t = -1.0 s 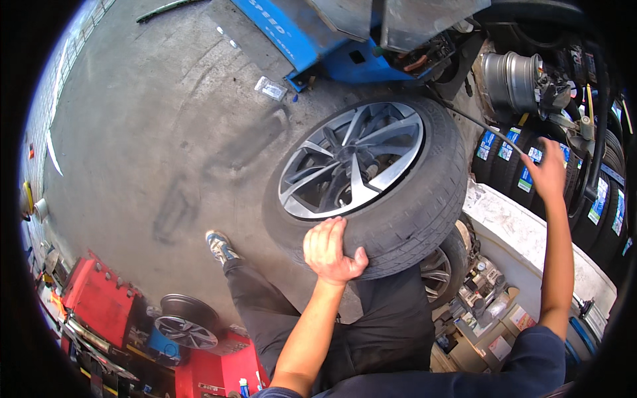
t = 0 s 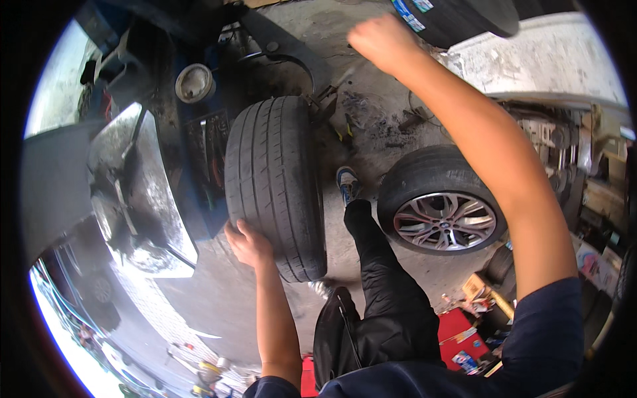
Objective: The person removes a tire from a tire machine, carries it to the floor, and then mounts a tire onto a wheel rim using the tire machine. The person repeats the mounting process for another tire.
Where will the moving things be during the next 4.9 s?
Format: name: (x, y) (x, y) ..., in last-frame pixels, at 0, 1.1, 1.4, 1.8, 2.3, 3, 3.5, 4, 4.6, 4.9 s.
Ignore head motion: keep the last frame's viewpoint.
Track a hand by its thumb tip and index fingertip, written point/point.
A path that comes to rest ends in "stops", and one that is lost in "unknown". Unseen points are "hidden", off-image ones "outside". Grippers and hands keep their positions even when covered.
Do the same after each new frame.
tire on black and silver alloy wheel: (276, 187) (286, 190) (284, 190) (282, 190) (283, 190) (284, 189) (273, 199) (267, 207) (272, 204) (274, 201)
bead breaker arm with metal lever handle: (336, 84) hidden hidden hidden hidden hidden hidden hidden (305, 116) (342, 98)
left hand: (239, 220)/(227, 222) (226, 216)/(224, 216) (231, 216)/(223, 214) (231, 215)/(219, 214) (233, 215)/(222, 215) (235, 218)/(227, 218) (228, 218)/(216, 218) (226, 217)/(227, 224) (234, 212)/(230, 218) (247, 218)/(241, 226)
right hand: (370, 44)/(372, 44) (346, 38)/(348, 39) (352, 43)/(353, 43) (316, 43)/(349, 36) (322, 39)/(361, 34) (310, 38)/(350, 46) (281, 53)/(318, 69) (242, 84)/(280, 101) (335, 112)/(334, 112) (380, 95)/(392, 89)

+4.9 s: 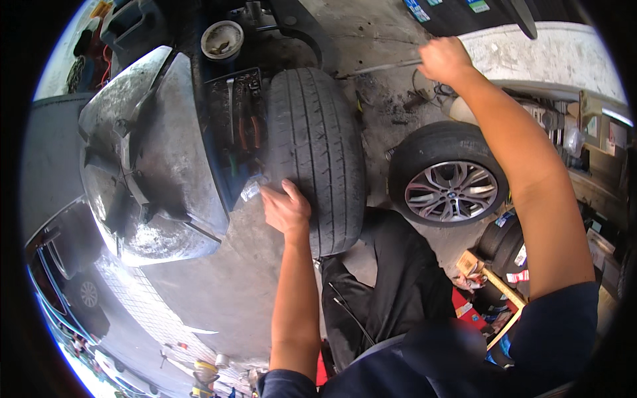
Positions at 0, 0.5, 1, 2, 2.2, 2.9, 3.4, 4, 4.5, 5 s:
tire on black and silver alloy wheel: (315, 161) (315, 155) (325, 205) (348, 230) (356, 221) (330, 265) (116, 227) (84, 187) (120, 174) (149, 140)
bead breaker arm with metal lever handle: (380, 68) (393, 60) (384, 66) (350, 84) (350, 84) hidden hidden hidden hidden hidden
left hand: (285, 179)/(273, 191) (297, 150)/(273, 159) (332, 235)/(309, 232) (376, 285)/(374, 270) (382, 287)/(379, 274) (359, 289)/(356, 273) unknown
right hand: (425, 66)/(434, 63) (444, 53)/(443, 40) (430, 59)/(438, 51) (311, 223)/(319, 206) (310, 189)/(317, 187) (283, 272)/(293, 269) unknown

